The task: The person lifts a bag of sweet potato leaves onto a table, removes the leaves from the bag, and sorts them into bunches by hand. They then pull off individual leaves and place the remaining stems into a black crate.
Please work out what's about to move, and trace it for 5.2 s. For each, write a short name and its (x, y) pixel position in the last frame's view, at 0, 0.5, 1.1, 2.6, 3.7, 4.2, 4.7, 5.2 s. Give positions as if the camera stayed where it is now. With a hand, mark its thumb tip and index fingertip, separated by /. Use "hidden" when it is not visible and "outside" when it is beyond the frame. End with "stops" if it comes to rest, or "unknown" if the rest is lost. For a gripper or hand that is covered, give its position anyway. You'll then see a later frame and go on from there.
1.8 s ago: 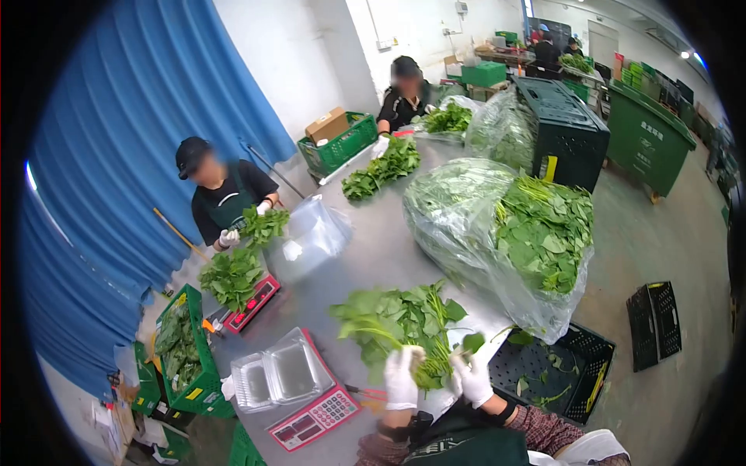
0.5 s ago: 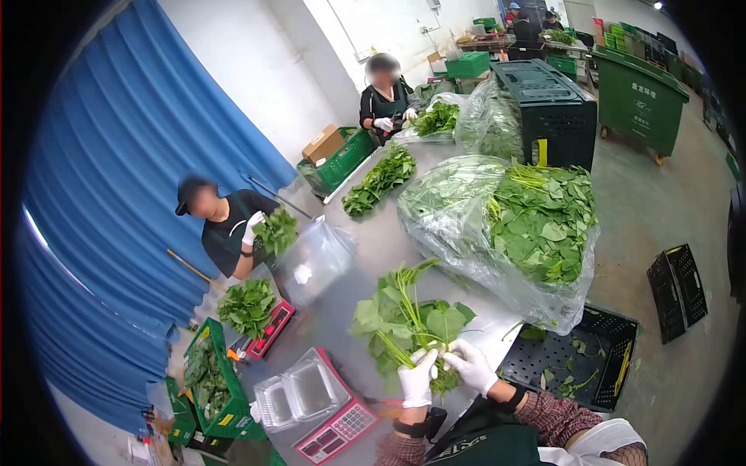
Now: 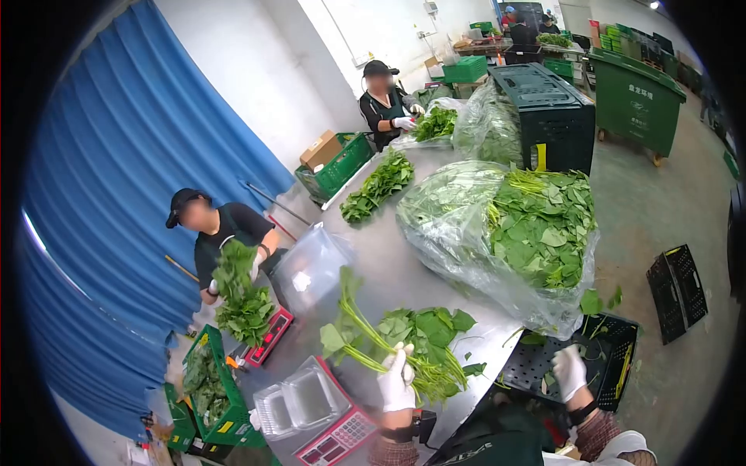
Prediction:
bunch of sweet potato leaves with aligned stems: (364, 332) (383, 331) (354, 365) (401, 345) (361, 351) (327, 378) (320, 384) (339, 378)
loose pile of sweet potato leaves: (428, 346) (428, 346) (428, 346) (428, 346) (428, 346) (405, 348) (392, 337) (412, 334)
left hand: (399, 352)/(399, 344) (433, 363)/(429, 355) (367, 368)/(377, 361) (438, 372)/(439, 365) (394, 369)/(398, 364) (363, 384)/(360, 376) (356, 391)/(352, 383) (369, 386)/(367, 377)
right hand: (569, 347)/(560, 348) (451, 374)/(441, 367) (530, 368)/(533, 356) (451, 377)/(449, 375) (559, 352)/(550, 353) (417, 396)/(419, 365) (435, 351)/(434, 333) (489, 340)/(491, 332)

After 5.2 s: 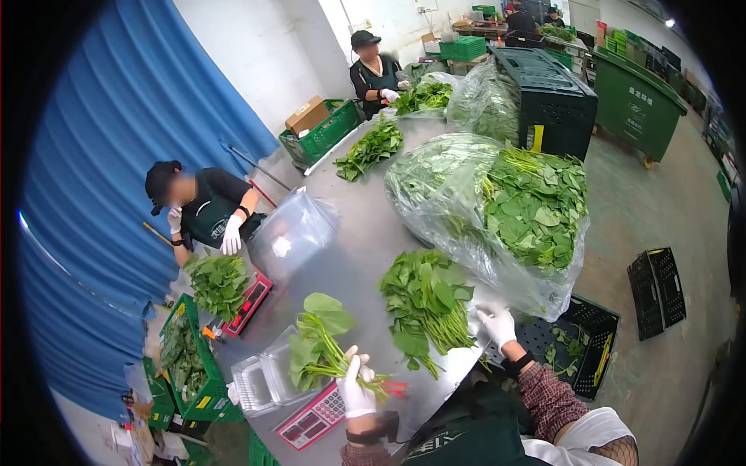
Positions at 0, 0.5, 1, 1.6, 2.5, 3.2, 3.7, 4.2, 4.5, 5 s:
bunch of sweet potato leaves with aligned stems: (324, 349) (332, 348) (340, 347) (369, 329) (367, 320) (383, 322) (408, 319) (352, 329) (345, 338) (347, 346)
left hand: (355, 358)/(353, 349) (357, 357)/(357, 348) (381, 353)/(378, 347) (413, 351)/(409, 346) (409, 337)/(407, 334) (431, 351)/(430, 348) (430, 348)/(432, 342) (377, 340)/(379, 336) (368, 342)/(373, 338) (381, 351)/(382, 347)
right hand: (478, 315)/(480, 307) (458, 341)/(463, 339) (468, 325)/(469, 327) (431, 359)/(437, 354) (553, 347)/(557, 335) (440, 328)/(442, 324) (465, 315)/(462, 312) (480, 361)/(480, 357) (481, 344)/(486, 335) (472, 323)/(466, 324)

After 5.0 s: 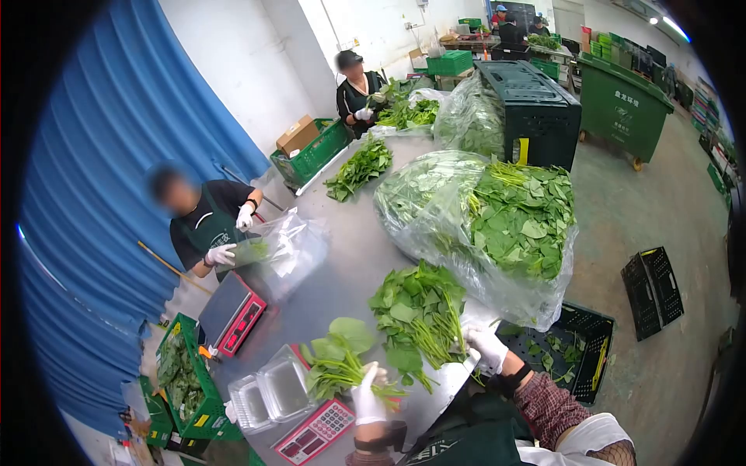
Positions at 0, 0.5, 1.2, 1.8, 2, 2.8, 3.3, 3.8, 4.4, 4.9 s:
bunch of sweet potato leaves with aligned stems: (340, 363) (382, 338) (366, 343) (382, 334) (390, 337) (358, 348) (358, 344) (385, 338) (309, 356) (323, 368)
left hand: (373, 368)/(374, 364) (423, 364)/(421, 358) (406, 357)/(405, 353) (429, 365)/(426, 362) (422, 362)/(420, 360) (414, 362)/(408, 361) (419, 364)/(412, 362) (425, 373)/(424, 367) (346, 365)/(352, 366) (360, 368)/(359, 363)
right hand: (462, 337)/(457, 339) (430, 373)/(434, 369) (453, 359)/(451, 359) (432, 359)/(434, 358) (446, 362)/(451, 361) (417, 363)/(421, 358) (438, 354)/(430, 344) (420, 363)/(423, 363) (502, 336)/(494, 335) (450, 337)/(446, 337)

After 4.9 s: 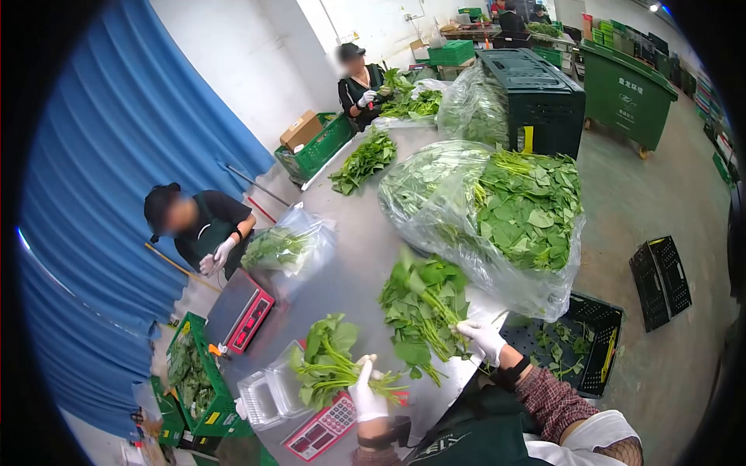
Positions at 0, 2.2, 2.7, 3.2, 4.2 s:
bunch of sweet potato leaves with aligned stems: (330, 363) (375, 333) (339, 339) (353, 339) (309, 359)
left hand: (367, 363)/(365, 358) (420, 347)/(410, 341) (378, 347)/(388, 344) (397, 350)/(400, 349) (340, 357)/(347, 360)
right hand: (457, 330)/(454, 330) (449, 364)/(451, 345) (529, 306)/(514, 302) (453, 340)/(446, 338) (509, 303)/(498, 318)

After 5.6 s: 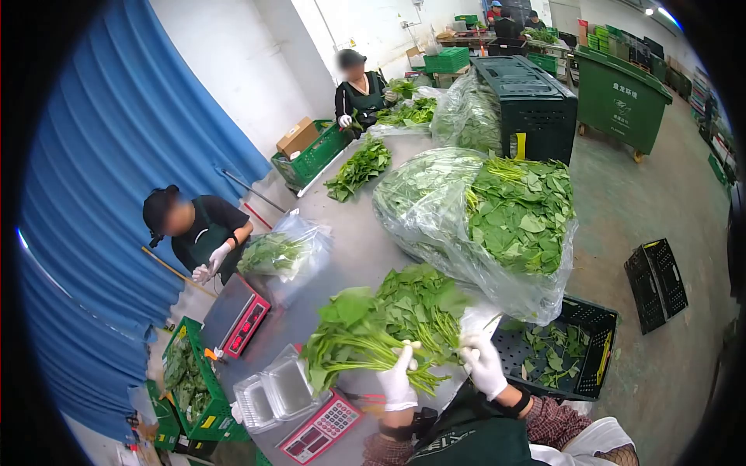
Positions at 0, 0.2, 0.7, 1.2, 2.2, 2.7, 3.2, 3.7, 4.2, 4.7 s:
bunch of sweet potato leaves with aligned stems: (356, 344) (349, 343) (375, 334) (366, 338) (356, 347) (344, 339) (341, 351) (363, 341) (375, 331) (392, 330)
left hand: (407, 347)/(402, 343) (383, 348)/(385, 344) (421, 360)/(419, 349) (417, 350)/(417, 345) (398, 351)/(397, 351) (371, 351)/(374, 348) (371, 361)/(366, 356) (403, 352)/(396, 344) (425, 357)/(410, 347) (437, 366)/(430, 352)
right hand: (462, 351)/(463, 345) (543, 322)/(531, 318) (435, 369)/(430, 371) (448, 358)/(449, 355) (440, 353)/(433, 360) (465, 336)/(473, 334) (470, 317)/(475, 313) (450, 353)/(445, 359) (431, 373)/(437, 361) (447, 353)/(445, 343)

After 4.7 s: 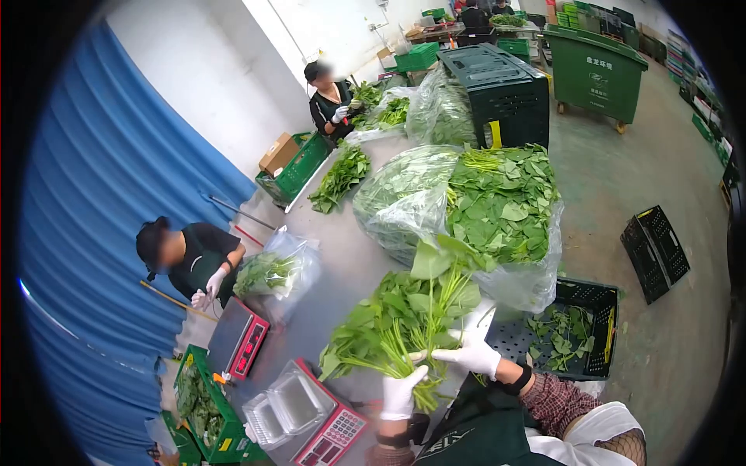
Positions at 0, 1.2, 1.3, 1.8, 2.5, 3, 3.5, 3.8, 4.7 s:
bunch of sweet potato leaves with aligned stems: (379, 338) (369, 337) (365, 339) (357, 341) (361, 341) (351, 343) (357, 345) (357, 343) (353, 340)
left hand: (428, 368)/(421, 355) (427, 360)/(413, 353) (421, 364)/(408, 358) (400, 359)/(388, 355) (413, 361)/(401, 357) (393, 351)/(384, 347) (409, 364)/(401, 359) (413, 365)/(403, 358) (394, 361)/(389, 354)
right hand: (436, 355)/(433, 344) (421, 349)/(426, 348) (420, 353)/(424, 354) (503, 316)/(492, 315) (416, 357)/(422, 355) (514, 291)/(506, 280) (403, 331)/(414, 311) (406, 339)/(416, 330) (439, 406)/(432, 404)

